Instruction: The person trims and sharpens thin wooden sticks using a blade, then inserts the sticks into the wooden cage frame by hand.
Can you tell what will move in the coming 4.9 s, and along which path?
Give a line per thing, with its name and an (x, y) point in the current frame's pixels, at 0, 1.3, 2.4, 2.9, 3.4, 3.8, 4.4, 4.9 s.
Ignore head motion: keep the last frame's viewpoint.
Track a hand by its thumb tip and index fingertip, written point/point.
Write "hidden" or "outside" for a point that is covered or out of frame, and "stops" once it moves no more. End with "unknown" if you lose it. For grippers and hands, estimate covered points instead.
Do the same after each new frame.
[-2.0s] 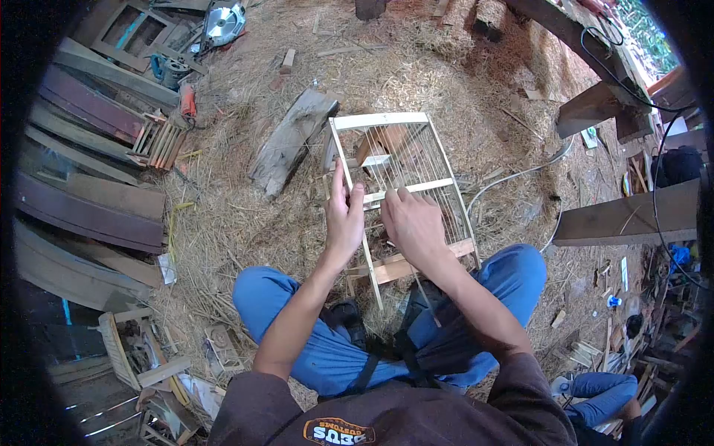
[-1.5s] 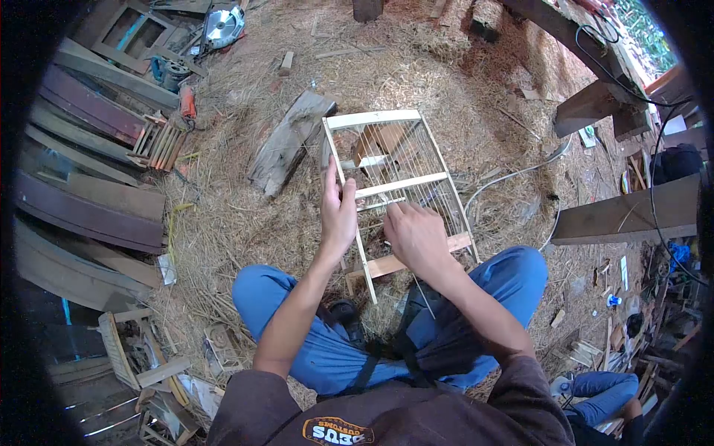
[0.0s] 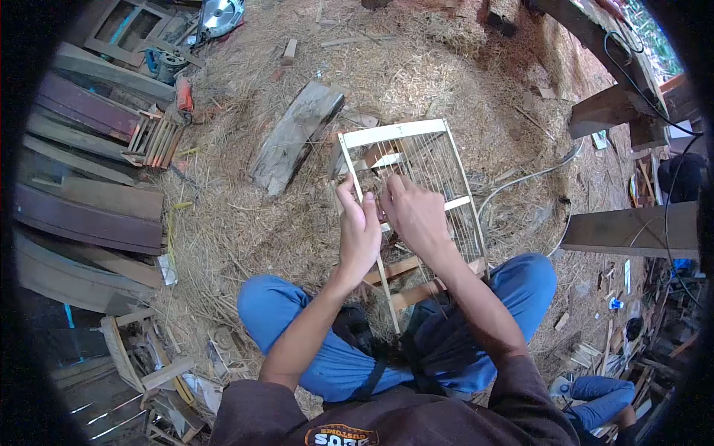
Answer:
wooden birdcage frame: (409, 214) (405, 214) (419, 222) (413, 220) (414, 211) (412, 210) (416, 221) (404, 233)
thin wooden stick: (408, 229) (402, 221) (419, 256) (415, 255) (414, 248) (412, 243) (418, 254) (408, 253)
left hand: (366, 193)/(354, 177) (366, 201)/(355, 189) (378, 186)/(366, 169) (369, 186)/(358, 169) (367, 176)/(357, 165) (365, 181)/(354, 169) (372, 193)/(361, 179) (361, 203)/(352, 186)
right hand: (386, 196)/(397, 193) (375, 181)/(383, 179) (414, 236)/(418, 233) (406, 235)/(410, 234) (407, 246)/(412, 243) (405, 234)/(409, 232) (409, 234)/(407, 211) (377, 184)/(384, 167)

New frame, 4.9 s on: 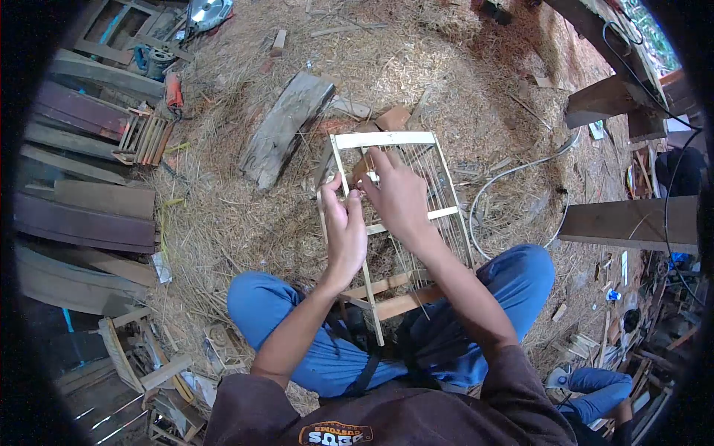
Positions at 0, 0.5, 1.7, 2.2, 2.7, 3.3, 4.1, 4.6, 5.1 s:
wooden birdcage frame: (396, 225) (394, 224) (396, 223) (400, 223) (397, 221) (397, 224) (394, 222) (352, 168) (345, 142)
left hand: (351, 194)/(341, 177) (355, 191)/(344, 176) (354, 186)/(344, 170) (360, 190)/(350, 173) (360, 185)/(349, 168) (358, 187)/(347, 169) (353, 185)/(340, 165) (290, 177)/(261, 158) (271, 181)/(240, 172)
right hand: (367, 174)/(374, 156) (373, 178)/(374, 168) (375, 177)/(377, 171) (382, 191)/(390, 191) (381, 188)/(387, 186) (383, 195)/(388, 198) (370, 190)/(384, 197) (440, 193)/(457, 173) (445, 182)/(448, 173)

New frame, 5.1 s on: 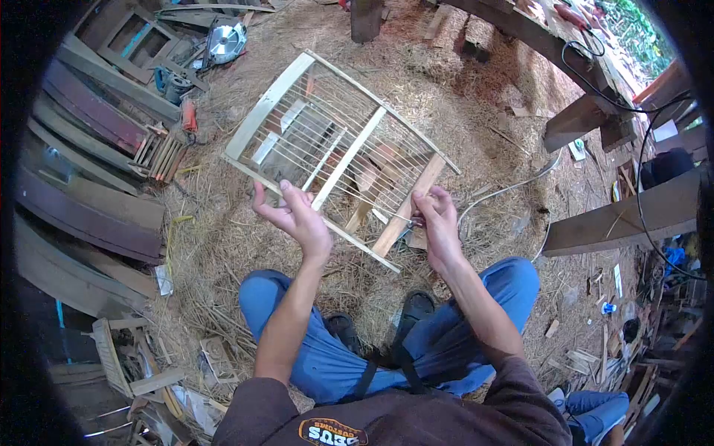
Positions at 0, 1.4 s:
wooden birdcage frame: (340, 159) (390, 205)
left hand: (284, 185)/(259, 178) (353, 189)/(349, 173)
right hand: (418, 192)/(423, 188) (422, 178)/(433, 147)

